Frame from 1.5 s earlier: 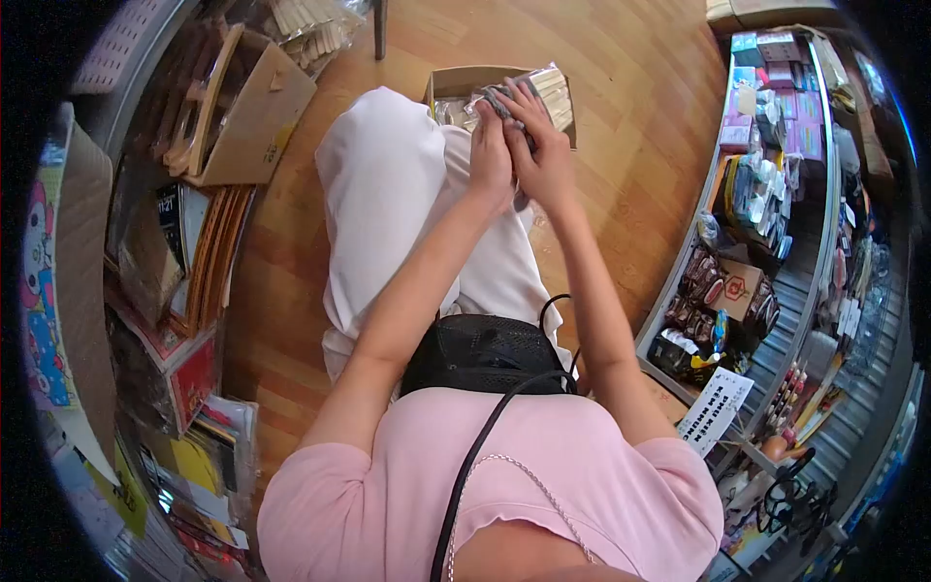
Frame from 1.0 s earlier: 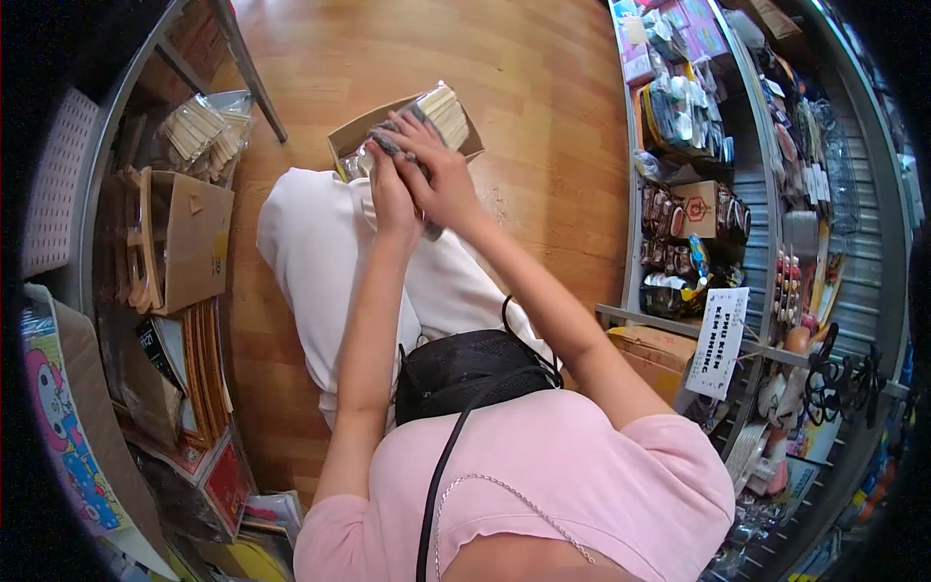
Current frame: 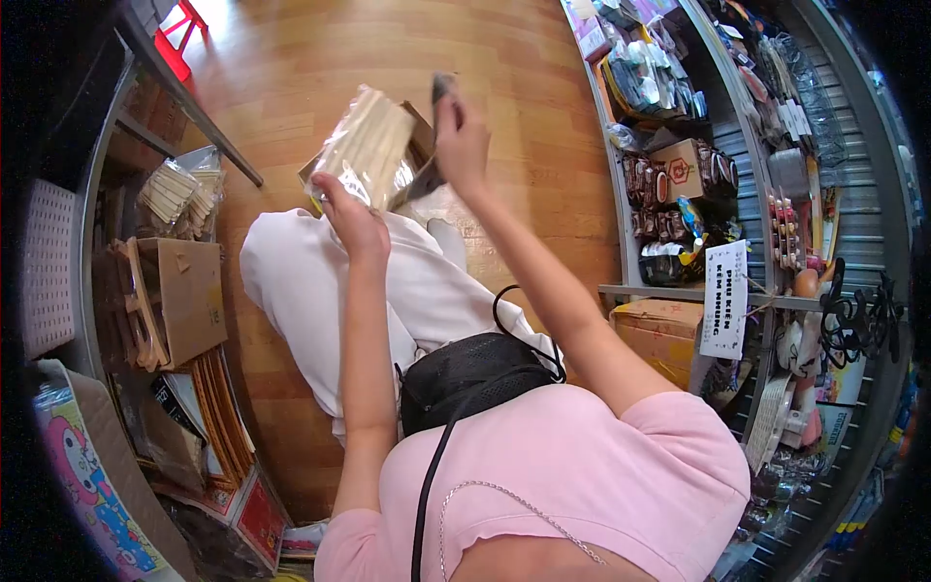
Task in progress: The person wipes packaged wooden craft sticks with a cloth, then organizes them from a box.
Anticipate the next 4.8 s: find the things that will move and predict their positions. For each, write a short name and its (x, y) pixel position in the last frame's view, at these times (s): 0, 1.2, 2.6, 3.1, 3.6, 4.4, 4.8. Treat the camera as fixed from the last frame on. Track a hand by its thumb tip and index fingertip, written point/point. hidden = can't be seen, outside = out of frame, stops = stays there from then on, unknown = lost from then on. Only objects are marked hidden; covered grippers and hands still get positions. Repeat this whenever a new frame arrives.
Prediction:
grey cloth: (436, 134) (517, 244) (488, 167) (508, 148) (495, 100) (536, 142) (409, 103)
pack of wooden craft sticks: (362, 148) (484, 180) (500, 138) (497, 134) (491, 167) (473, 132) (476, 168)
left hand: (317, 174)/(336, 161) (426, 212)/(479, 188) (477, 180)/(477, 134) (495, 163)/(494, 119) (485, 100)/(483, 83) (517, 158)/(519, 125) (409, 92)/(400, 70)
right hand: (442, 105)/(439, 90) (534, 161)/(487, 150) (531, 162)/(508, 137) (523, 160)/(496, 142) (535, 170)/(500, 158) (530, 154)/(502, 142) (531, 179)/(505, 163)

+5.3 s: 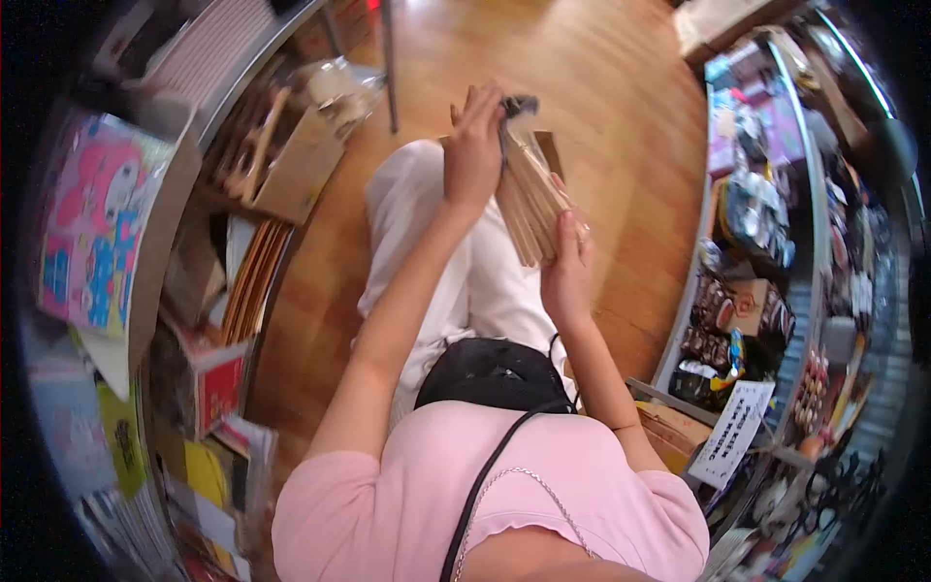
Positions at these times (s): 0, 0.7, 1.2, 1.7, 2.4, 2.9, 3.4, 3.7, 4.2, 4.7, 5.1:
grey cloth: (512, 113) (272, 345) (234, 343) (367, 228) (395, 202) (407, 197) (408, 194) (407, 200) (408, 197) (414, 198) (411, 221)
pack of wooden craft sticks: (535, 201) (255, 254) (180, 346) hidden hidden hidden hidden hidden hidden hidden hidden
pack of wooden craft sticks: hidden hidden hidden hidden hidden hidden (489, 175) (488, 175) (491, 179) (521, 142) (543, 151)
left hand: (498, 111)/(500, 89) (213, 307)/(237, 293) (205, 303)/(231, 306) (344, 191)/(355, 205) (384, 188)/(368, 197) (381, 176)/(389, 199) (383, 174)/(392, 198) (380, 180)/(389, 202) (382, 178)/(393, 199) (391, 177)/(400, 191) (396, 180)/(399, 180)
right hand: (572, 210)/(550, 185) (392, 224)/(380, 210) (513, 215)/(497, 210) (519, 162)/(534, 167) (483, 163)/(528, 181) (493, 186)/(529, 181) (501, 179)/(509, 160) (505, 172)/(517, 148) (487, 185)/(501, 168) (535, 145)/(520, 143) (550, 155)/(544, 152)

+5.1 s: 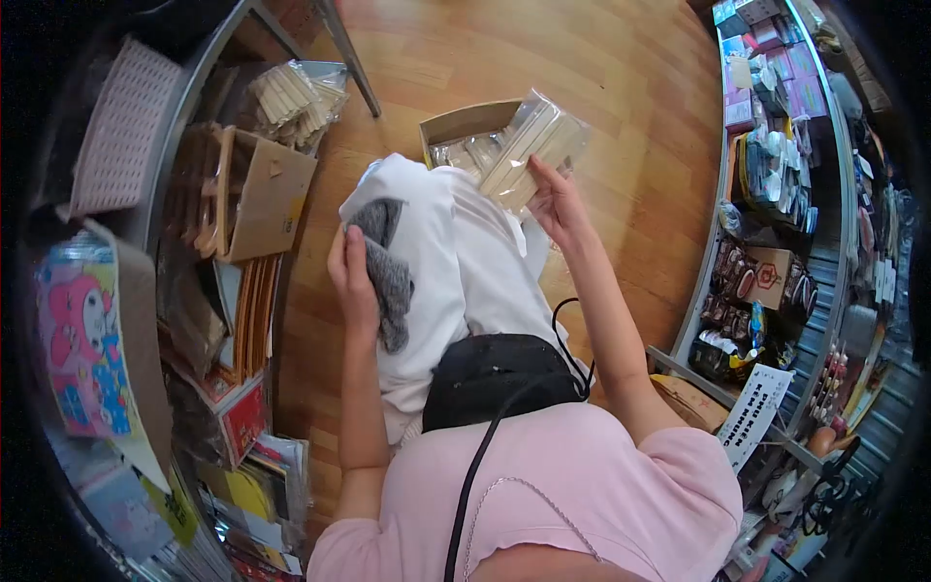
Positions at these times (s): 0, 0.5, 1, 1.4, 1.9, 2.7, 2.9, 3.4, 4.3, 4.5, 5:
grey cloth: (384, 269) (436, 299) (385, 281) (433, 259) (538, 242) (512, 179) (533, 231) (549, 248) (531, 187) (561, 242) (587, 235)
pack of wooden craft sticks: (531, 151) (526, 219) (481, 300) (509, 222) (527, 199) (523, 245) (531, 192) (547, 194) (554, 235) (558, 202) (574, 198)
left hand: (357, 229)/(364, 220) (458, 245)/(436, 221) (436, 272)/(420, 245) (394, 200)/(398, 188) (553, 279)/(577, 245) (530, 195)/(553, 154) (536, 258)/(567, 218) (557, 272)/(578, 232) (539, 217)/(544, 176) (560, 280)/(599, 244) (575, 278)/(612, 240)
right hand: (540, 156)/(533, 149) (526, 236)/(517, 200) (536, 284)/(494, 265) (553, 238)/(528, 219) (575, 237)/(540, 212) (561, 248)/(521, 222) (584, 237)/(544, 211) (595, 234)/(566, 211) (596, 242)/(567, 224) (602, 251)/(565, 228) (607, 257)/(582, 228)

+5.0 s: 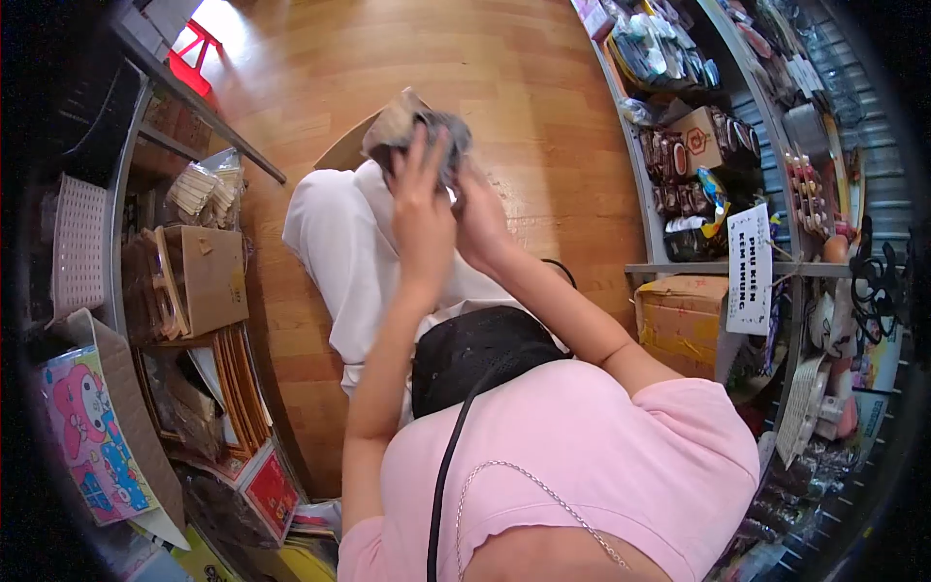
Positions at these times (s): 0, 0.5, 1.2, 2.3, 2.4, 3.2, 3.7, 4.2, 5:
grey cloth: (429, 147) (446, 159) (419, 125) (445, 141) (449, 120) (373, 218) (365, 207) (400, 160) (391, 209)
pack of wooden craft sticks: (407, 128) (422, 134) (434, 170) (427, 144) (421, 155) (434, 179) (399, 175) (376, 193) (394, 191)
left hand: (444, 189)/(451, 138) (446, 180)/(435, 150) (427, 137)/(411, 110) (433, 185)/(383, 143) (476, 202)/(413, 145) (361, 198)/(384, 169) (346, 210)/(368, 179) (342, 210)/(362, 185) (351, 214)/(373, 188)
right hand: (464, 159)/(435, 152) (480, 159)/(445, 151) (457, 173)/(431, 177) (482, 136)/(449, 138) (468, 139)/(436, 141) (375, 182)/(350, 158) (362, 208)/(350, 181) (396, 136)/(387, 123) (399, 200)/(369, 188)

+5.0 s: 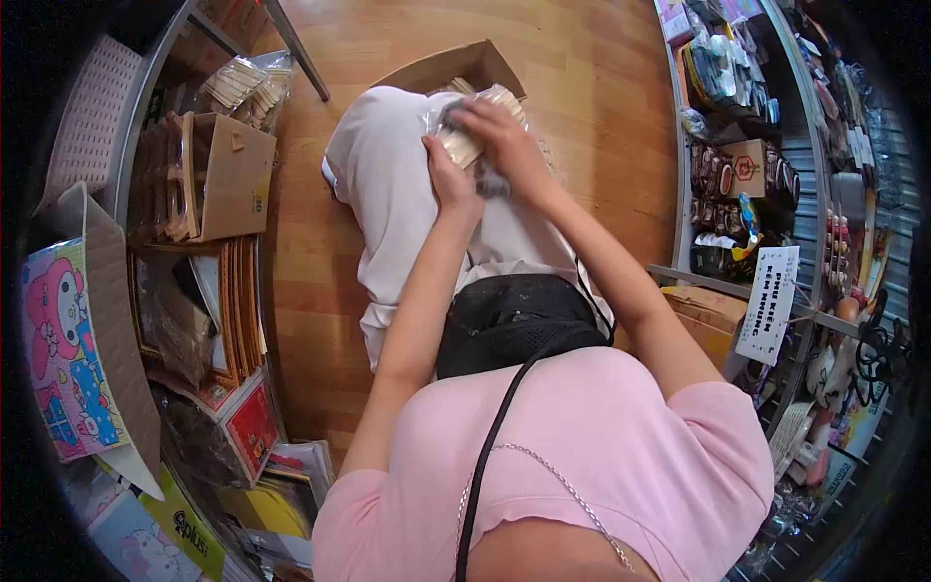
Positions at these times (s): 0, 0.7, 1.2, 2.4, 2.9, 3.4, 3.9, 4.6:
grey cloth: (474, 143) (524, 120) (516, 116) (545, 139) (548, 140) (580, 116) (579, 125) (578, 135)
pack of wooden craft sticks: (477, 127) (474, 125) (474, 126) (285, 236) (178, 346) hidden hidden hidden
left hand: (426, 137)/(452, 117) (423, 136)/(445, 117) (423, 134)/(440, 114) (298, 318)/(284, 276) (207, 340)/(192, 314) (394, 44)/(407, 36) (448, 90)/(453, 84) (455, 97)/(450, 100)
right hand: (484, 136)/(457, 114) (535, 104)/(517, 77) (521, 100)/(506, 72) (552, 111)/(543, 92) (558, 113)/(549, 93) (591, 94)/(588, 80) unknown

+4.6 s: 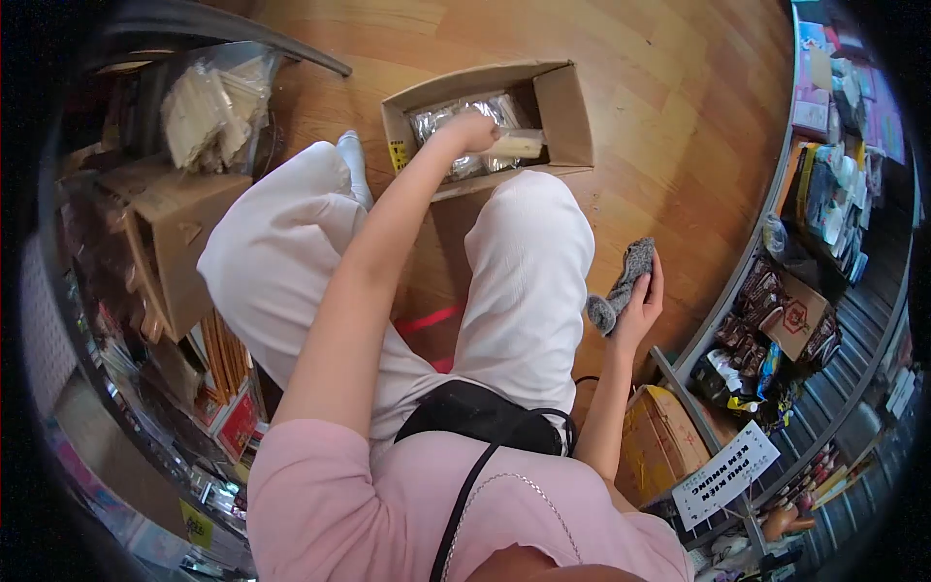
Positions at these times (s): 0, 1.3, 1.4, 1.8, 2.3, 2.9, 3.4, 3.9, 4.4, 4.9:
grey cloth: (621, 287) (605, 426) (603, 426) (557, 429) (501, 473) (498, 459) (483, 462) (459, 359) (497, 298) (486, 330)
pack of wooden craft sticks: (509, 144) (327, 537) (351, 509) (386, 578) (462, 460) (470, 432) (457, 354) (436, 337) (439, 348) (449, 320)
left hand: (497, 137)/(491, 134) (356, 546)/(346, 515) (369, 520)/(365, 491) outside/(398, 554) (432, 509)/(421, 455) (424, 463)/(419, 413) (411, 349)/(440, 331) (387, 337)/(438, 313) (384, 353)/(431, 329) (386, 326)/(431, 292)
right hand: (648, 272)/(651, 252) (642, 432)/(662, 401) (639, 431)/(658, 397) (589, 427)/(587, 382) (497, 465)/(490, 413) (530, 462)/(519, 398) (492, 455)/(503, 439) (445, 340)/(448, 310) (475, 273)/(477, 240) (452, 297)/(445, 260)

